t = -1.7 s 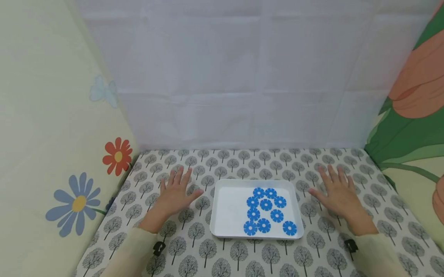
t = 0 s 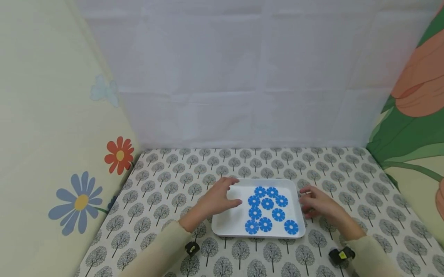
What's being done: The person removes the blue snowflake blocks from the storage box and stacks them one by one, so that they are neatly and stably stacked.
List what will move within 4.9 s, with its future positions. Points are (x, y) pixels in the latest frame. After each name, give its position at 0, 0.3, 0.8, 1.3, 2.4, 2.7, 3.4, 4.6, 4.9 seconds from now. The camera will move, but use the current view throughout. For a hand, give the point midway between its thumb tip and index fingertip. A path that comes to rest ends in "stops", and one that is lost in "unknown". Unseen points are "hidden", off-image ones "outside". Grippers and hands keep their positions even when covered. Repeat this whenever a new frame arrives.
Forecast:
left hand: (226, 190) (232, 194) (237, 198) (240, 202) (242, 202) (240, 202) (239, 203) stops

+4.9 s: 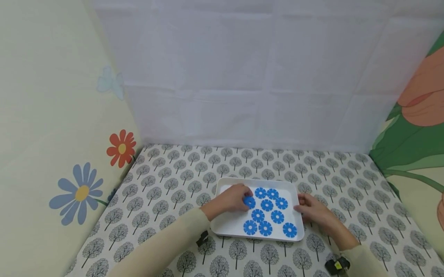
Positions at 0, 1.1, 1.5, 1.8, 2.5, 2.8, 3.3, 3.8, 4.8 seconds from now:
blue snowflake block: (249, 202) (221, 188) (209, 186) (205, 186) (201, 188) stops
left hand: (236, 202) (207, 188) (196, 185) (192, 185) (189, 186) (192, 182) (212, 182) (230, 191) (244, 211)

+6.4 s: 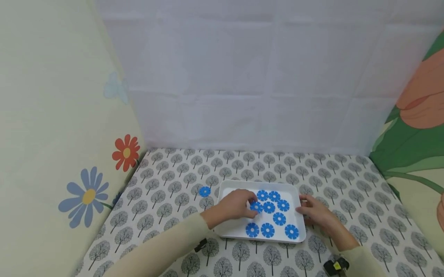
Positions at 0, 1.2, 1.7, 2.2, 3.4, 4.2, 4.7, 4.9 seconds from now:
blue snowflake block: (257, 208) (208, 181) (204, 185) (204, 188) stops
left hand: (243, 207) (195, 180) (191, 184) (192, 187) (192, 187) (215, 184) (227, 193) (231, 197)

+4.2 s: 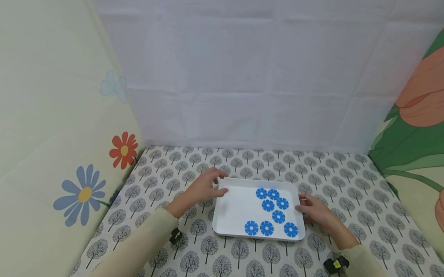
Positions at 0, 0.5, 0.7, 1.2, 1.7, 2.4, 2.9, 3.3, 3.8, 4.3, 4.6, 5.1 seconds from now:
left hand: (214, 182) (226, 191) (230, 195) (236, 209) (237, 220) (237, 226) stops

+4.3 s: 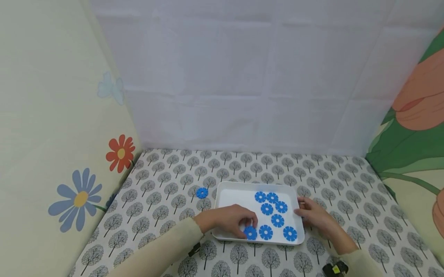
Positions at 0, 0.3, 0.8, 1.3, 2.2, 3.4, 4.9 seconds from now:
blue snowflake block: (250, 233) (250, 233) (251, 233) (249, 228) (234, 199) (203, 189) (202, 192)
left hand: (236, 232) (236, 233) (236, 232) (236, 228) (221, 198) (190, 187) (190, 191)

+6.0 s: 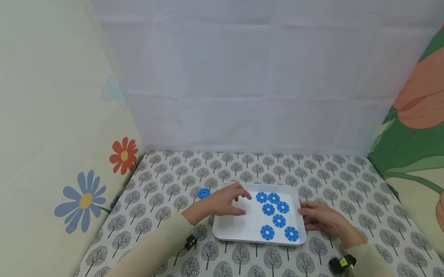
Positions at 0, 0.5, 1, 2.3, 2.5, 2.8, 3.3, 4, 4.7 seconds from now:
blue snowflake block: (267, 232) (267, 232) (267, 232) (267, 233) (266, 233) (267, 233) (266, 230) (249, 208) (227, 195)
left hand: (234, 204) (248, 223) (250, 228) (253, 233) (253, 233) (254, 232) (253, 229) (236, 208) (214, 195)

